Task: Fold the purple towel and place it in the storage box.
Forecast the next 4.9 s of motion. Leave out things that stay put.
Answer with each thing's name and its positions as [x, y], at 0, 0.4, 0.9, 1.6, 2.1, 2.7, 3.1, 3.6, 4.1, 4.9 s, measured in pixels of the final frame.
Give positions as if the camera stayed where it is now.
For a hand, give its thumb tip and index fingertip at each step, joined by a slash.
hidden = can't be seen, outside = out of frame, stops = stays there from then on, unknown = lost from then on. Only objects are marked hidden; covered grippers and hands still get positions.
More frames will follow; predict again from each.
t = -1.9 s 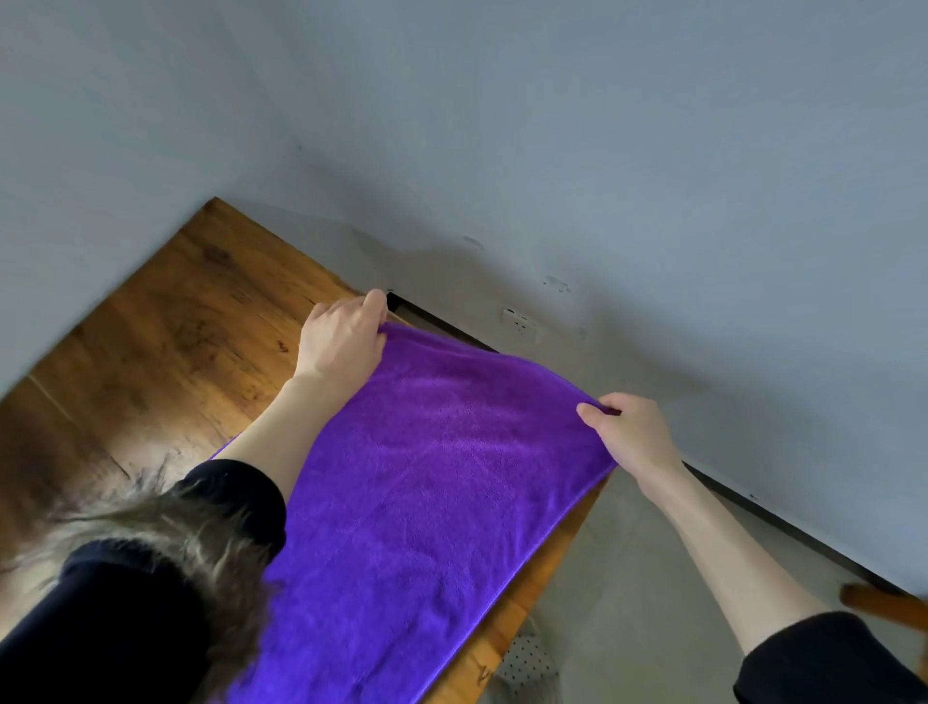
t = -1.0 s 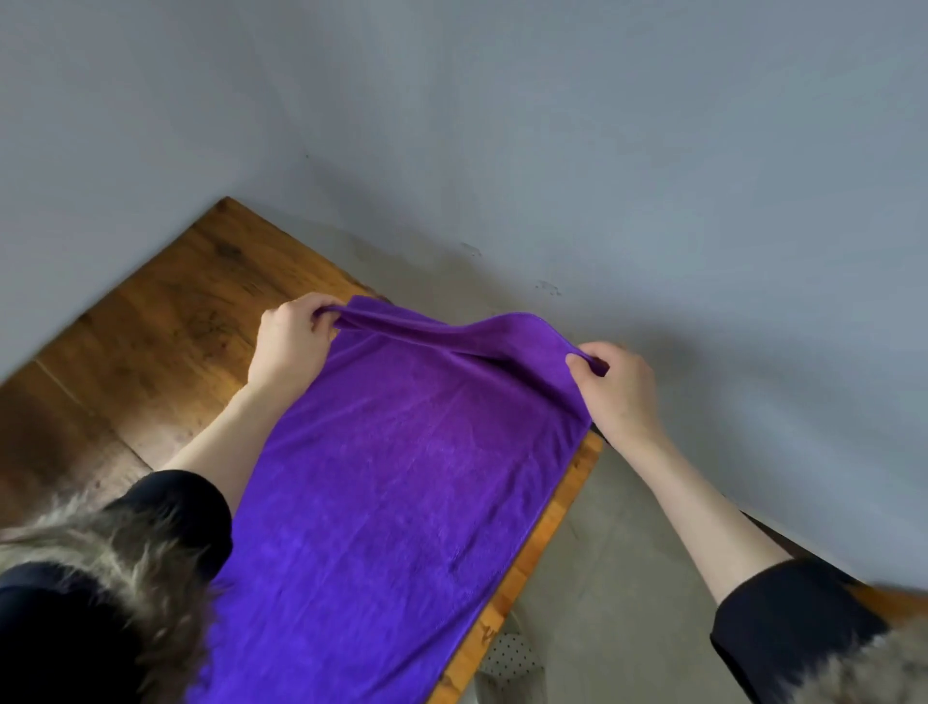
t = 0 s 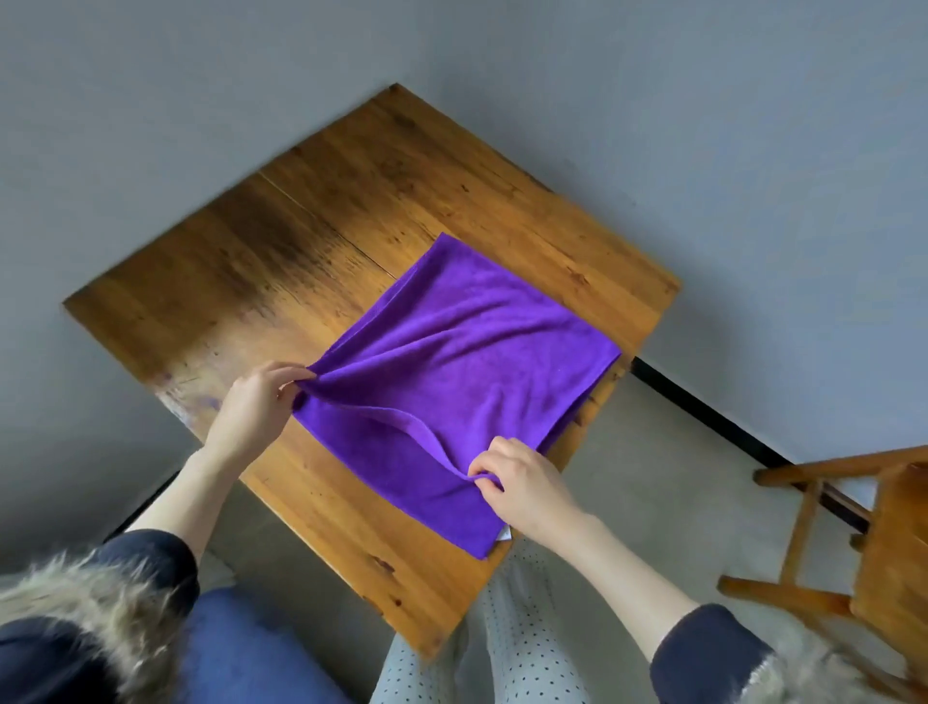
purple towel: [457, 377] [458, 381] [473, 375] [475, 384] [486, 372] [441, 315] [388, 317] [300, 308] [236, 251] [333, 293]
left hand: [288, 385]/[312, 378] [303, 396]/[299, 381] [353, 480]/[356, 474] [350, 484]/[355, 476] [328, 439]/[336, 441] [195, 132]/[192, 122] outside/[14, 85] outside outside outside
right hand: [478, 470]/[473, 469] [464, 509]/[472, 475] [524, 485]/[527, 459] [568, 476]/[558, 486] [601, 466]/[597, 460] [617, 341]/[630, 309] [625, 240]/[630, 239] [549, 212]/[507, 210] [554, 134]/[562, 187] [634, 48]/[617, 33]

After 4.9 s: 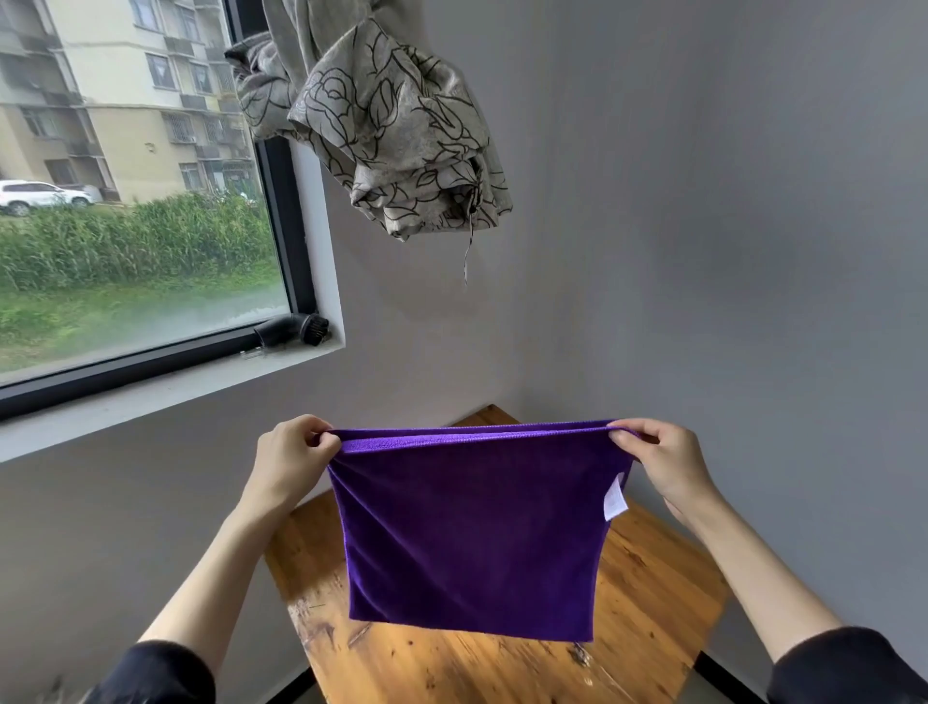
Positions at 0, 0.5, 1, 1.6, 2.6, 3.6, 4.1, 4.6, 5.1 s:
purple towel: [476, 530] [508, 518] [511, 528] [499, 540] [457, 517] [475, 443] [480, 464] [480, 460] [483, 592]
left hand: [324, 434]/[336, 435] [339, 467]/[355, 459] [347, 494]/[373, 502] [365, 498]/[362, 502] [306, 442]/[318, 435] [359, 407]/[362, 401] [349, 390]/[358, 385] [358, 403]/[361, 398] [364, 625]/[368, 622]
right hand: [614, 434]/[606, 428] [623, 411]/[622, 397] [628, 410]/[624, 400] [636, 425]/[625, 418] [614, 423]/[602, 402] [593, 376]/[591, 373] [599, 371]/[598, 368] [603, 386]/[603, 380] [615, 595]/[610, 594]

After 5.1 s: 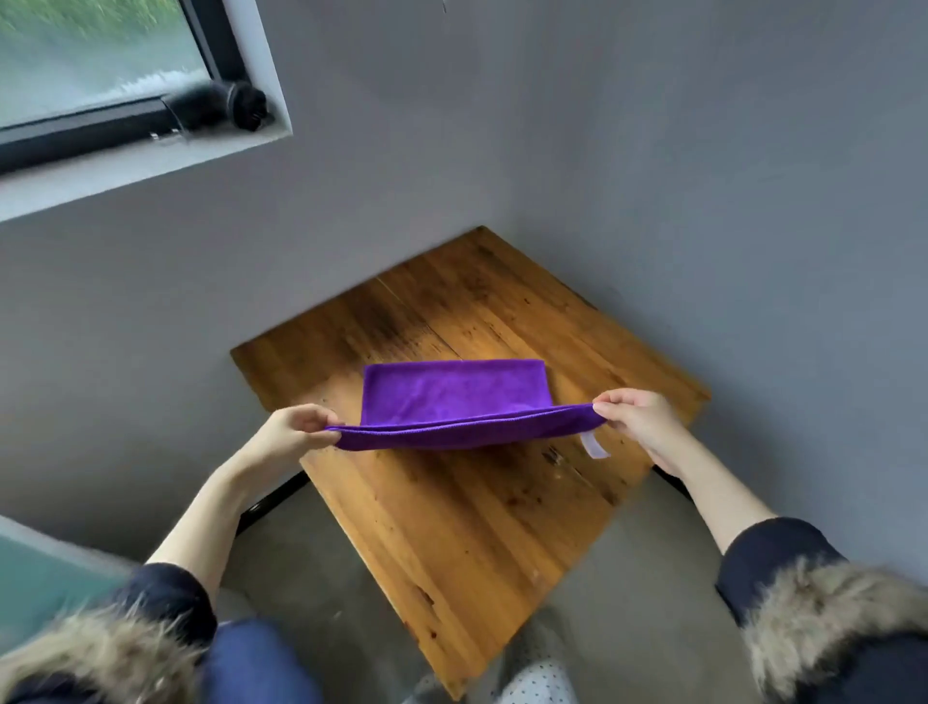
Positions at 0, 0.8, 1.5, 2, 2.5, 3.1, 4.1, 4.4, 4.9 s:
purple towel: [461, 406] [473, 459] [468, 467] [471, 466] [471, 466] [471, 466] [412, 456] [421, 446] [461, 422]
left hand: [339, 435]/[342, 432] [364, 422]/[371, 420] [369, 416]/[363, 415] [466, 444]/[460, 420] [430, 484]/[422, 456] [385, 509]/[361, 485] [317, 501]/[314, 505] [356, 448]/[353, 452] [453, 420]/[448, 416]
right hand: [596, 410]/[592, 409] [575, 410]/[572, 408] [560, 401]/[555, 402] [491, 445]/[498, 416] [505, 477]/[512, 448] [491, 499]/[494, 469] [411, 519]/[409, 484] [482, 462]/[485, 438] [512, 428]/[502, 416]

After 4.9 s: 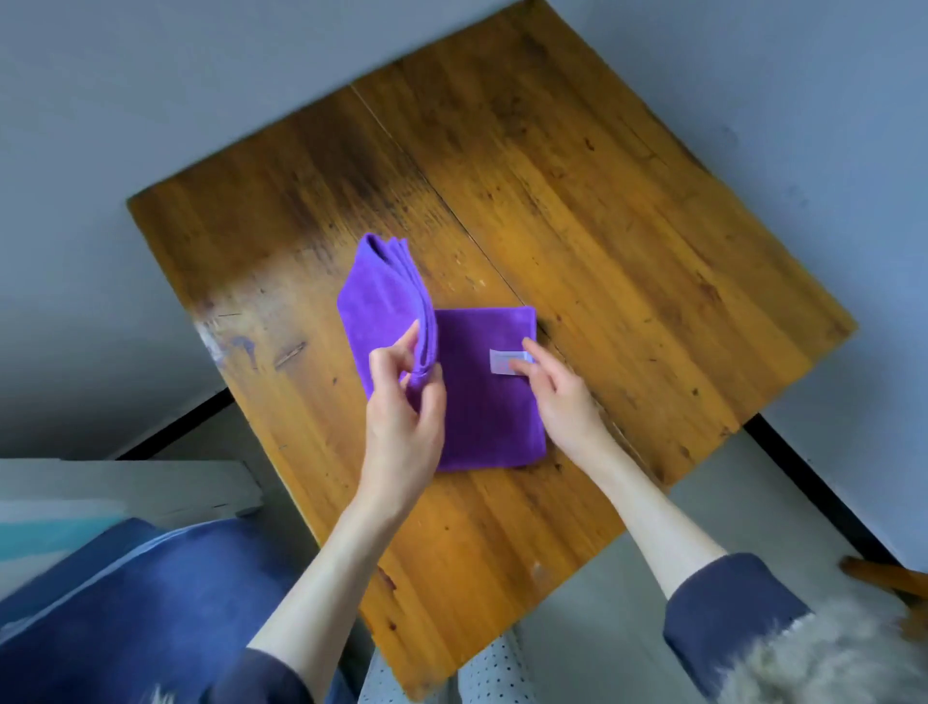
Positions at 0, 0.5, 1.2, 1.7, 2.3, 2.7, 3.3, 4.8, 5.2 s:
purple towel: [450, 363] [468, 379] [470, 382] [467, 387] [469, 389] [469, 389] [462, 390] [197, 640] outside
left hand: [432, 367]/[424, 358] [483, 467]/[497, 438] [393, 463]/[445, 402] [390, 466]/[425, 397] [439, 398]/[442, 358] [458, 374]/[450, 331] [402, 444]/[410, 421] [141, 689]/[121, 671] outside
right hand: [534, 365]/[521, 340] [526, 343]/[527, 352] [522, 388]/[527, 398] [523, 420]/[529, 423] [485, 386]/[492, 339] [489, 365]/[500, 321] [517, 426]/[521, 399] [244, 562]/[238, 530] outside

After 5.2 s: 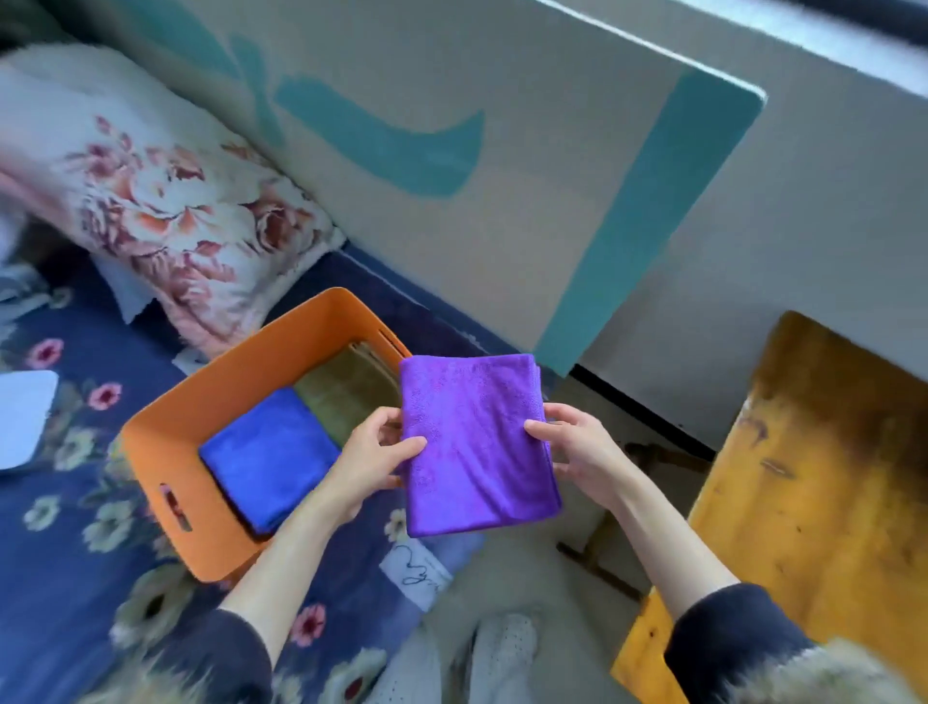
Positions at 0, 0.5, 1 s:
purple towel: [476, 443] [257, 424] [248, 445]
left hand: [423, 439]/[421, 425] [221, 445]/[205, 442] [207, 473]/[200, 469]
right hand: [522, 427]/[520, 413] [294, 392]/[291, 384] [281, 427]/[282, 416]

